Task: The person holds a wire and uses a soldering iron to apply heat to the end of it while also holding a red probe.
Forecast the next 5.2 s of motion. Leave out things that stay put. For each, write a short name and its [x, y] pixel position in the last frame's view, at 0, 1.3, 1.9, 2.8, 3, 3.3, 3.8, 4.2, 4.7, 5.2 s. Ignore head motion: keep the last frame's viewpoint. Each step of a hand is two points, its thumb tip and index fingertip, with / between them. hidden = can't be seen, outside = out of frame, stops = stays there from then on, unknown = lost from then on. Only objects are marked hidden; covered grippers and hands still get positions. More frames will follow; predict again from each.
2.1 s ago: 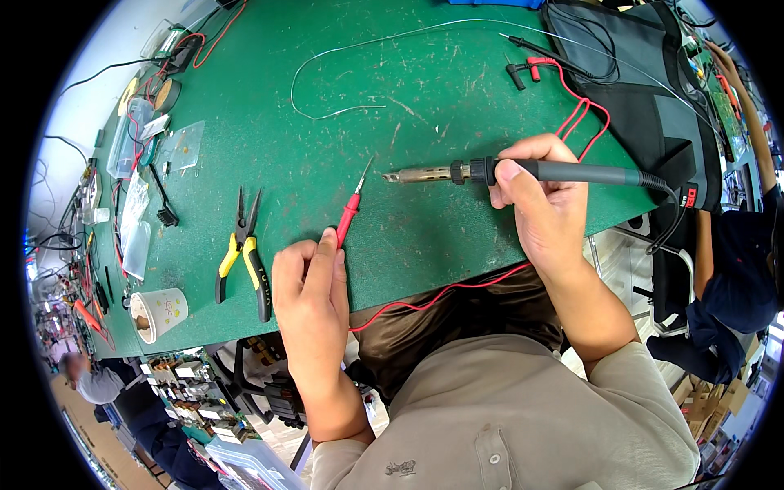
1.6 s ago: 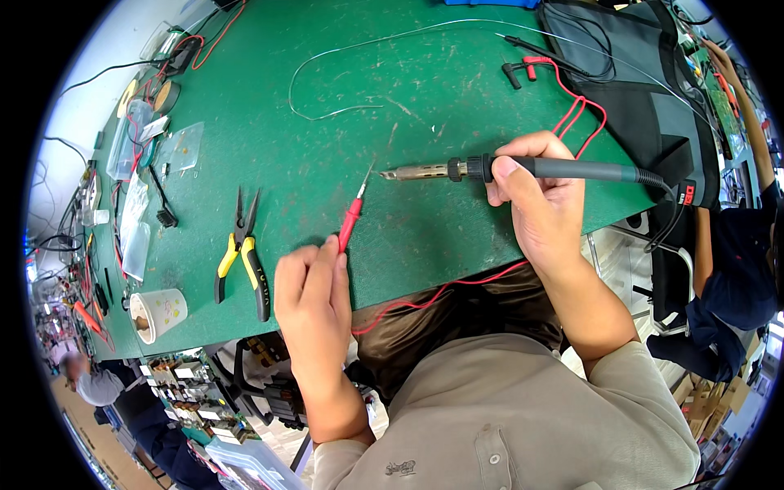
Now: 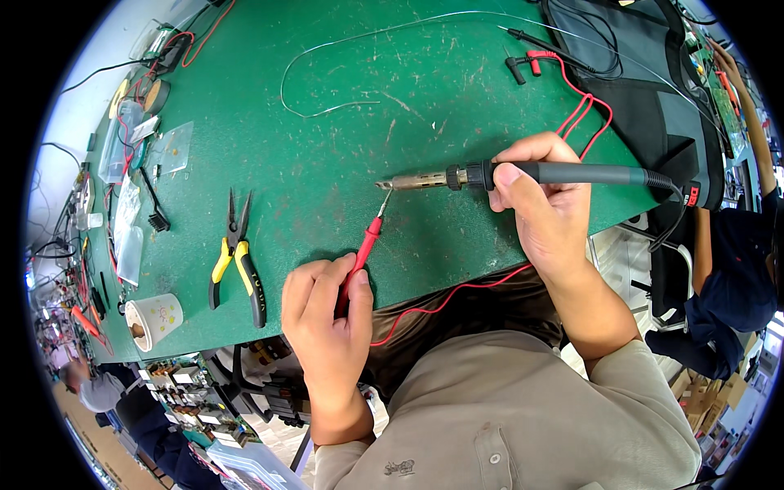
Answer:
right hand: [497, 168]/[507, 162] [497, 172]/[511, 167] [493, 177]/[507, 173] [489, 182]/[503, 176] [490, 183]/[502, 176] [489, 184]/[501, 177] [484, 189]/[496, 179] [483, 190]/[496, 179] [501, 175]/[514, 167] [501, 173]/[513, 167]

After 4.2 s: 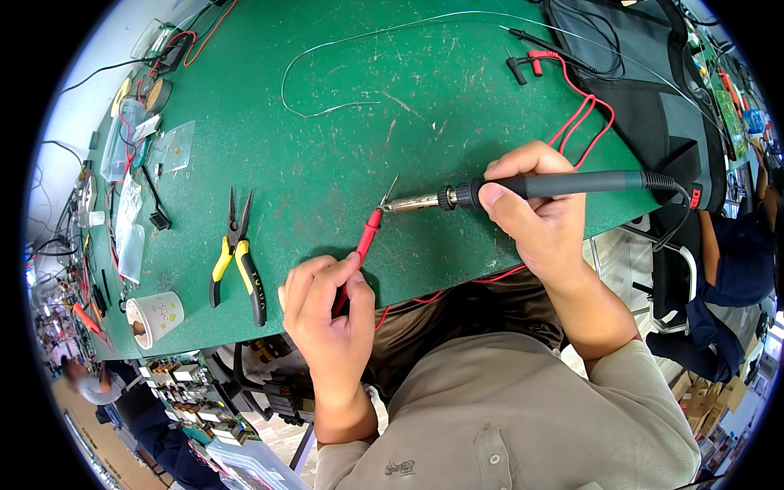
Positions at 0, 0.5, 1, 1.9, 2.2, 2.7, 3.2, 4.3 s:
gray soldering iron: [514, 187] [524, 178] [524, 179] [532, 174] [547, 161] stops
red test probe: [368, 235] [367, 236] [366, 238] [364, 241] [321, 241] [328, 224] [327, 224] [314, 229]
left hand: [352, 279]/[352, 261] [353, 277]/[353, 260] [350, 281]/[354, 254] [347, 287]/[348, 253] [327, 276]/[314, 243] [340, 259]/[327, 229] [340, 260]/[326, 231] [327, 265]/[329, 230]
right hand: [483, 191]/[496, 180] [501, 175]/[514, 168] [501, 174]/[513, 167] [519, 165]/[527, 161] [547, 154]/[549, 149] stops

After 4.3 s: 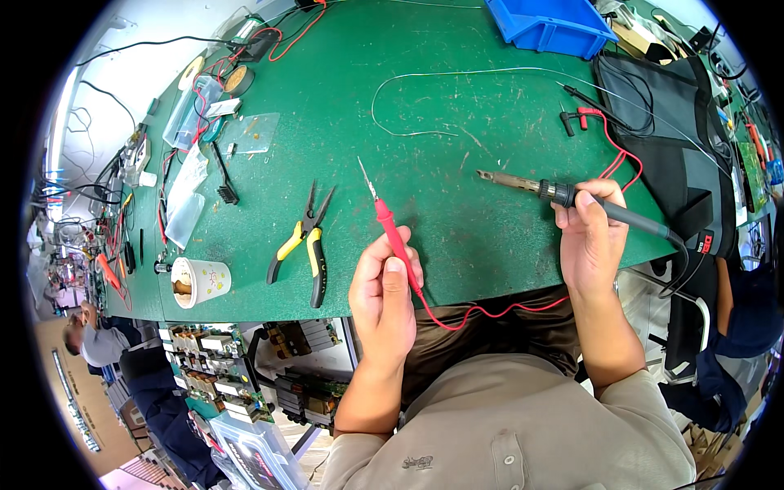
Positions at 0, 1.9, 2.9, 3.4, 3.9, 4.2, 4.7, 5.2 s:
gray soldering iron: [587, 202] hidden [588, 200] [617, 192] [622, 199] [614, 195] [633, 191] [615, 173]
red test probe: [391, 229] [399, 229] [402, 231] [472, 211] [505, 200] [474, 189] [489, 203] [527, 213]
left hand: [397, 261]/[402, 232] [409, 262]/[402, 236] [420, 263]/[401, 241] [486, 240]/[482, 218] [514, 226]/[502, 198] [482, 216]/[484, 199] [488, 236]/[504, 215] [541, 240]/[546, 208]

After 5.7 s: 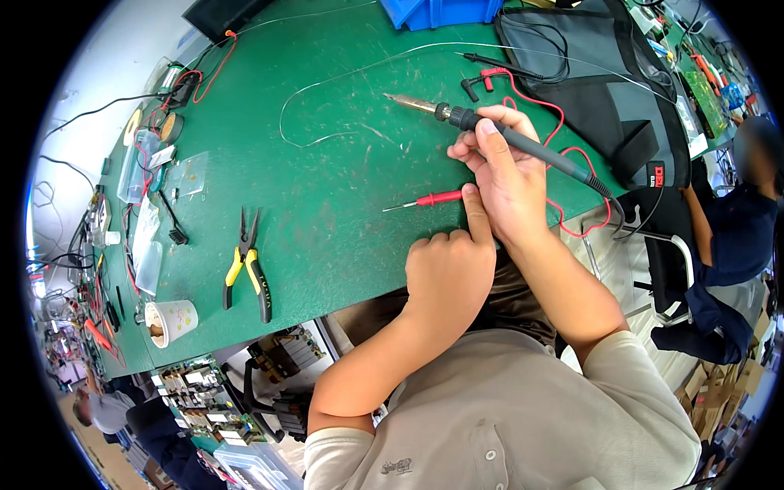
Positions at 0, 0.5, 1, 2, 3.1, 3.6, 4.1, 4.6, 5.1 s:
gray soldering iron: [499, 130] [497, 129] [500, 146] [491, 144] [491, 147] [491, 145] [492, 145] [490, 137] [491, 135]
left hand: [470, 239]/[467, 193] [329, 203]/[328, 187] [368, 243]/[369, 222] [374, 220]/[377, 196] [375, 218]/[377, 194] [373, 215]/[379, 191] [377, 207]/[377, 193] [370, 213]/[367, 191] [313, 142]/[313, 127]
right hand: [486, 124]/[481, 113] [490, 123]/[483, 114] [497, 141]/[488, 131] [479, 140]/[476, 126] [478, 142]/[474, 130] [479, 142]/[476, 129] [481, 138]/[476, 128] [470, 130]/[467, 123] [474, 128]/[470, 119]

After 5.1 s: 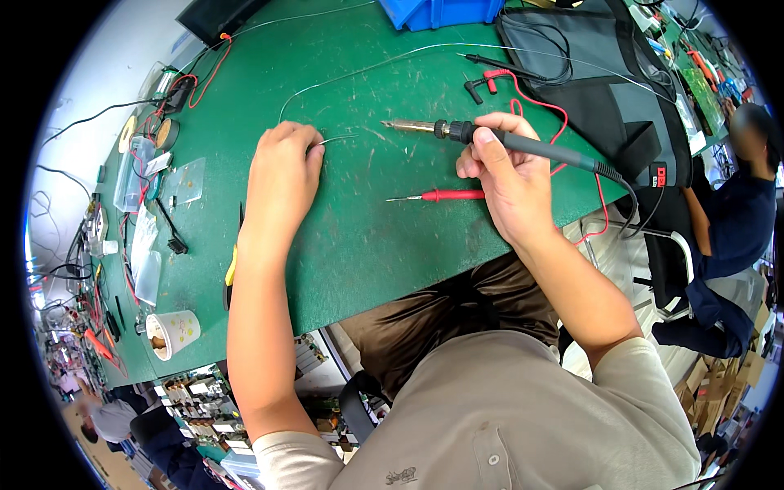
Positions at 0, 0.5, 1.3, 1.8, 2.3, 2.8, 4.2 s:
gray soldering iron: [497, 137] [505, 139] [514, 149] stops
thin silver solder wire: [382, 62] [384, 64] [397, 93] [399, 95] [398, 95] [399, 95] hidden
left hand: [314, 146]/[313, 131] [311, 156]/[309, 146] [336, 223]/[343, 212] [343, 228]/[348, 216] stops
right hand: [480, 131]/[475, 121] [497, 126]/[494, 133] [503, 129]/[504, 144] [503, 134]/[503, 146] stops

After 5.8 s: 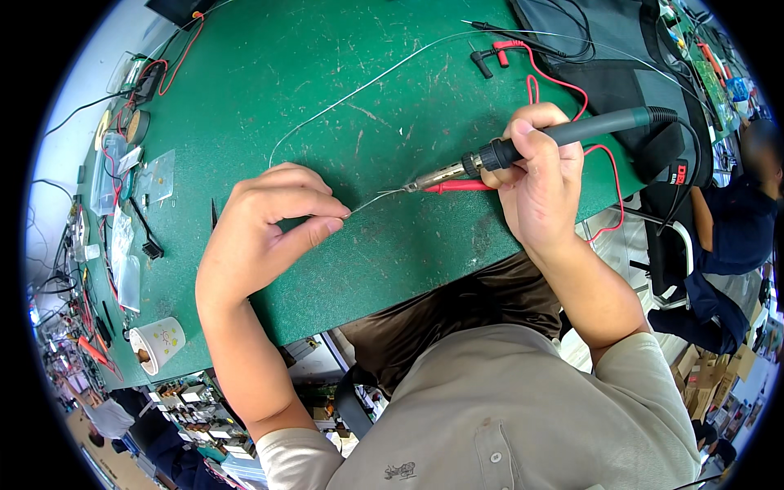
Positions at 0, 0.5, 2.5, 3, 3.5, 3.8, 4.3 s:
gray soldering iron: [533, 141] [532, 141] [525, 101] [542, 122] [539, 121] stops
red test probe: [452, 185] [452, 185] [453, 167] [453, 164] [453, 159] stops
thin silver solder wire: [394, 67] [395, 66] [402, 52] [398, 56] [397, 46] stops
left hand: [332, 228]/[339, 213] [336, 225]/[341, 211] [331, 204]/[337, 190] [327, 209]/[331, 195] [332, 186]/[335, 172] [336, 188]/[339, 171] [341, 185]/[344, 170]
right hand: [518, 121]/[516, 136] [519, 120]/[517, 135] [517, 81]/[513, 94] [547, 101]/[533, 111] [541, 99]/[532, 111] [537, 99]/[530, 114] [530, 102]/[522, 114]

